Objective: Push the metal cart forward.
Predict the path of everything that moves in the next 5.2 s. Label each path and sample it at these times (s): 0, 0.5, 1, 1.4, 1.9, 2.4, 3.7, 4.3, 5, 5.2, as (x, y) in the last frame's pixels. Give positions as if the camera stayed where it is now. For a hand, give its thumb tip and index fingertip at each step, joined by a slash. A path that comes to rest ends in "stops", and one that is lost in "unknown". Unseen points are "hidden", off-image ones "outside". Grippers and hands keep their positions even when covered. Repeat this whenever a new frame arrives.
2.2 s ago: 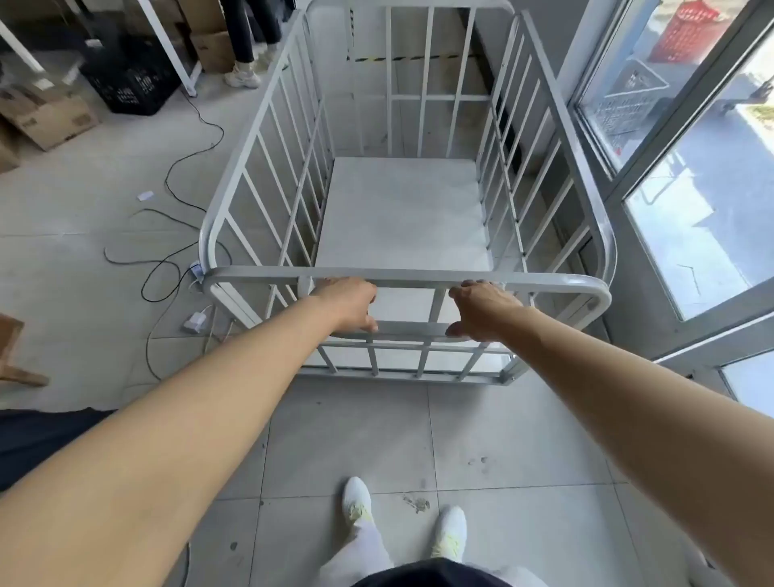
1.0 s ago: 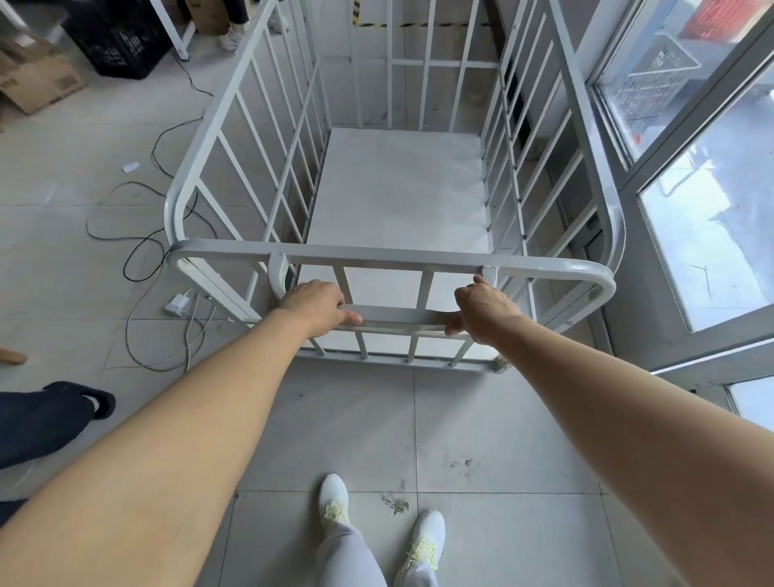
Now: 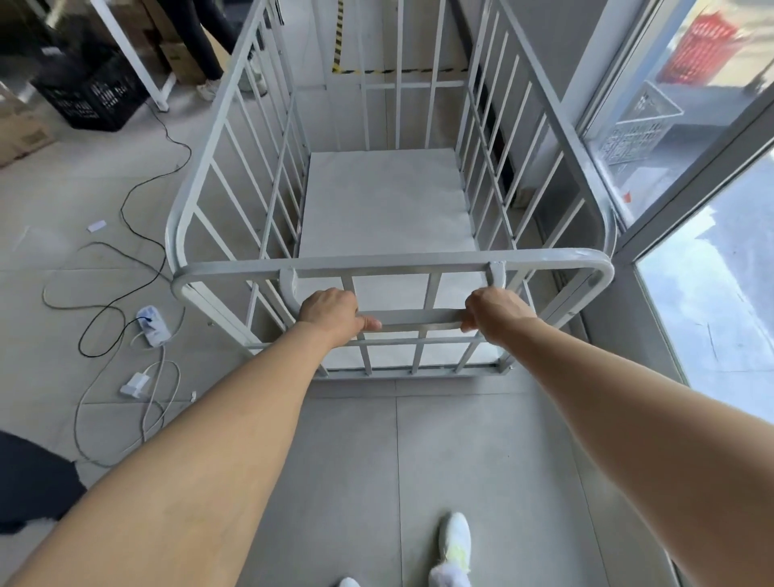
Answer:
white metal cage cart: (387, 206) (401, 142) (401, 104) (398, 90) (363, 71) (354, 57) (338, 6) outside outside outside
left hand: (382, 319)/(341, 325) (407, 242)/(376, 248) (406, 202)/(387, 215) (388, 179)/(384, 192) (349, 153)/(340, 161) (328, 139)/(319, 145) (317, 73)/(312, 82) (312, 44)/(306, 55) (332, 19)/(325, 31) (331, 13)/(325, 24)
right hand: (472, 324)/(470, 325) (480, 239)/(483, 242) (477, 197)/(479, 201) (470, 171)/(470, 175) (418, 154)/(421, 157) (399, 138)/(400, 140) (372, 74)/(381, 74) (365, 46)/(371, 49) (380, 22)/(387, 24) (378, 16)/(385, 18)

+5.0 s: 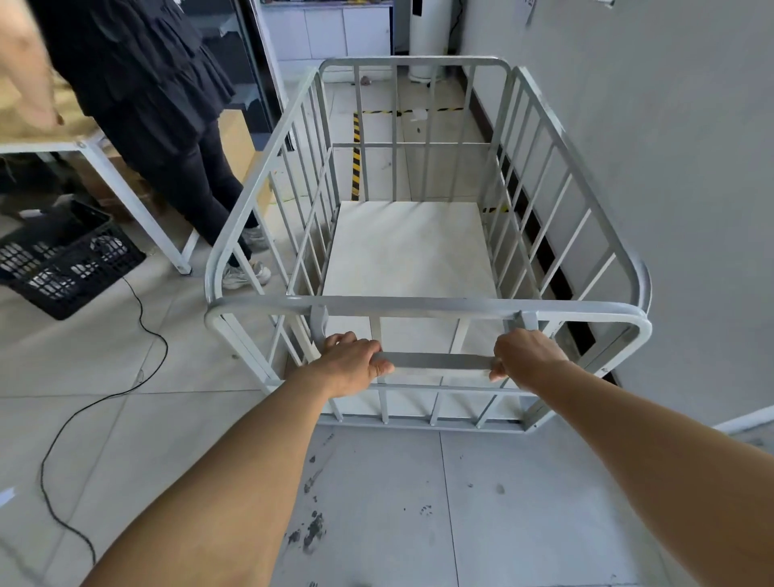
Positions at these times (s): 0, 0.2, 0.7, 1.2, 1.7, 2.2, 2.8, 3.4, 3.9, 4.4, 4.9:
white metal cage cart: (411, 252) (405, 232) (384, 201) (377, 185) (351, 165) (349, 155) (367, 146) (368, 140) (363, 128) (372, 111) (374, 90)
left hand: (390, 359)/(374, 363) (387, 333)/(372, 340) (344, 297)/(327, 297) (333, 272)/(323, 281) (316, 248)/(313, 261) (324, 234)/(316, 243) (335, 220)/(319, 206) (343, 210)/(328, 215) (345, 197)/(335, 205) (349, 170)/(338, 179) (363, 142)/(352, 154)
right hand: (493, 371)/(502, 364) (482, 345)/(492, 337) (448, 309)/(459, 301) (430, 284)/(443, 276) (398, 263)/(422, 258) (401, 247)/(422, 242) (410, 232)/(430, 227) (414, 220)/(434, 217) (415, 203)/(430, 203) (412, 178)/(426, 179) (420, 147)/(434, 150)

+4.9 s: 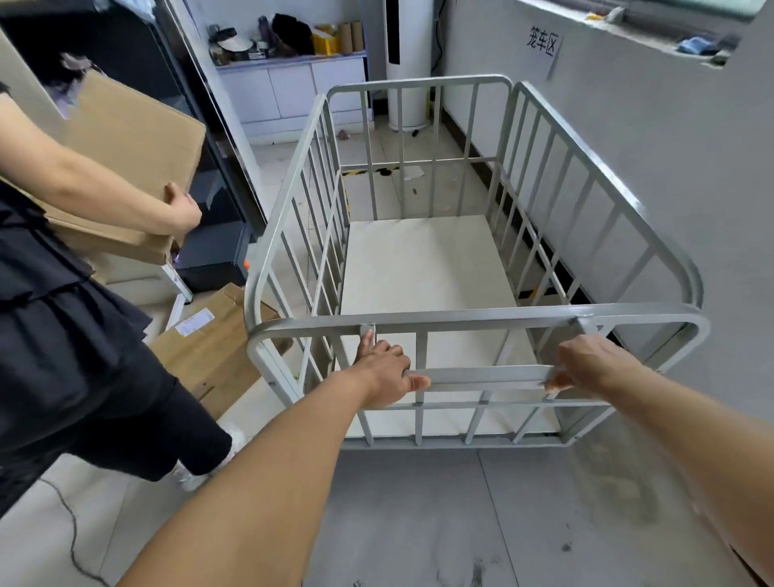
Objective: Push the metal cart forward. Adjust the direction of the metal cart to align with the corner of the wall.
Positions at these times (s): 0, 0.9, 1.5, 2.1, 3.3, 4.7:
white metal cage cart: (429, 266) (422, 173) (416, 134) (399, 111) (380, 101) (454, 89)
left hand: (426, 374)/(399, 377) (407, 244)/(387, 253) (401, 193)/(385, 202) (375, 159)/(364, 168) (348, 143)/(344, 151) (475, 128)/(470, 129)
right hand: (541, 382)/(562, 377) (489, 246)/(504, 248) (468, 192)/(476, 196) (434, 160)/(442, 164) (399, 144)/(406, 147) (504, 126)/(500, 122)

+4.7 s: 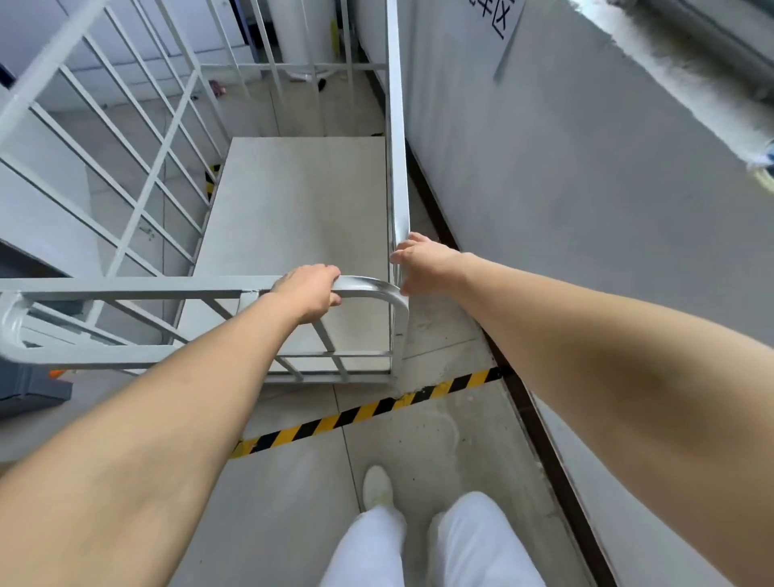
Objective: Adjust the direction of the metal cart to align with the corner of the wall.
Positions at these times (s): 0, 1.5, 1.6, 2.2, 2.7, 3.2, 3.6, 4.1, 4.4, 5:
white metal cage cart: (284, 206) (309, 234) (314, 224) (316, 225) (317, 235) (316, 229) (317, 230) (317, 238) (318, 233) (323, 229)
left hand: (338, 296)/(330, 288) (306, 353)/(310, 325) (306, 351)/(318, 332) (313, 346)/(315, 319) (315, 341)/(313, 317) (312, 351)/(315, 328) (316, 347)/(316, 324) (310, 350)/(311, 331) (312, 342)/(312, 318) (315, 345)/(307, 330)
right hand: (398, 290)/(393, 262) (388, 294)/(372, 286) (387, 296)/(376, 285) (393, 287)/(375, 274) (397, 294)/(378, 279) (397, 298)/(381, 284) (397, 296)/(378, 281) (396, 298)/(376, 281) (397, 298)/(376, 283) (399, 296)/(382, 282)

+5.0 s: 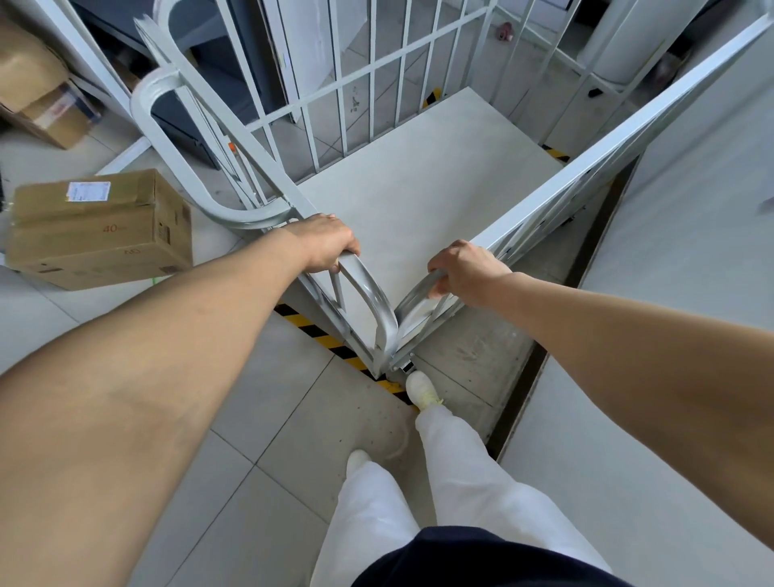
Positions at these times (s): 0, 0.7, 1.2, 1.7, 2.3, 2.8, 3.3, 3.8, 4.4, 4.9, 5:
white metal cage cart: (427, 186) (424, 165) (423, 176) (423, 176) (423, 176) outside outside (244, 12) (237, 27) (235, 16) (246, 26)
left hand: (338, 264)/(346, 250) (320, 244)/(353, 242) (161, 125)/(225, 134) (43, 27)/(88, 45) outside outside outside/(185, 5) (161, 7)/(199, 17) (163, 49)/(196, 50) (180, 23)/(208, 34) (190, 16)/(213, 28)
right hand: (432, 293)/(434, 272) (386, 266)/(398, 258) (254, 170)/(274, 161) (156, 88)/(189, 85) (152, 26)/(188, 35) (133, 30)/(165, 44) (164, 55)/(174, 57) (171, 56)/(177, 62) (175, 94)/(179, 103) (166, 96)/(165, 100) (157, 92)/(161, 96)

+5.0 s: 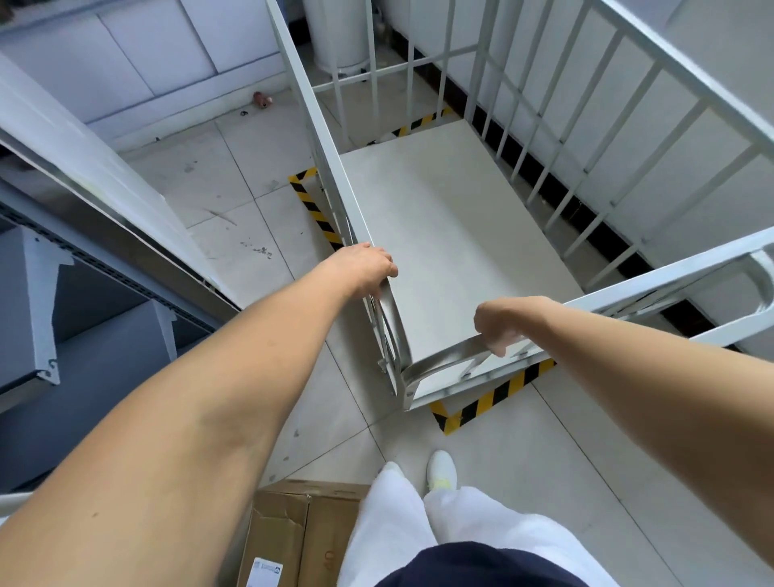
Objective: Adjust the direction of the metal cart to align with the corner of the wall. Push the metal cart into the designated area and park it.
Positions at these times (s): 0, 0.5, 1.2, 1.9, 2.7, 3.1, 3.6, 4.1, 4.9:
white metal cage cart: (472, 226) (442, 196) (400, 171) (397, 169) (398, 168) (394, 176) (398, 172) (396, 168) (391, 181)
left hand: (379, 286)/(391, 273) (337, 210)/(360, 205) (346, 188)/(353, 205) (356, 208)/(360, 209) stops
right hand: (501, 346)/(504, 345) (367, 266)/(386, 261) (371, 255)/(373, 256) (371, 262)/(396, 276) (384, 269)/(401, 288) (383, 269)/(405, 284) (383, 270)/(399, 285) (384, 270)/(397, 282) (386, 272)/(399, 277)

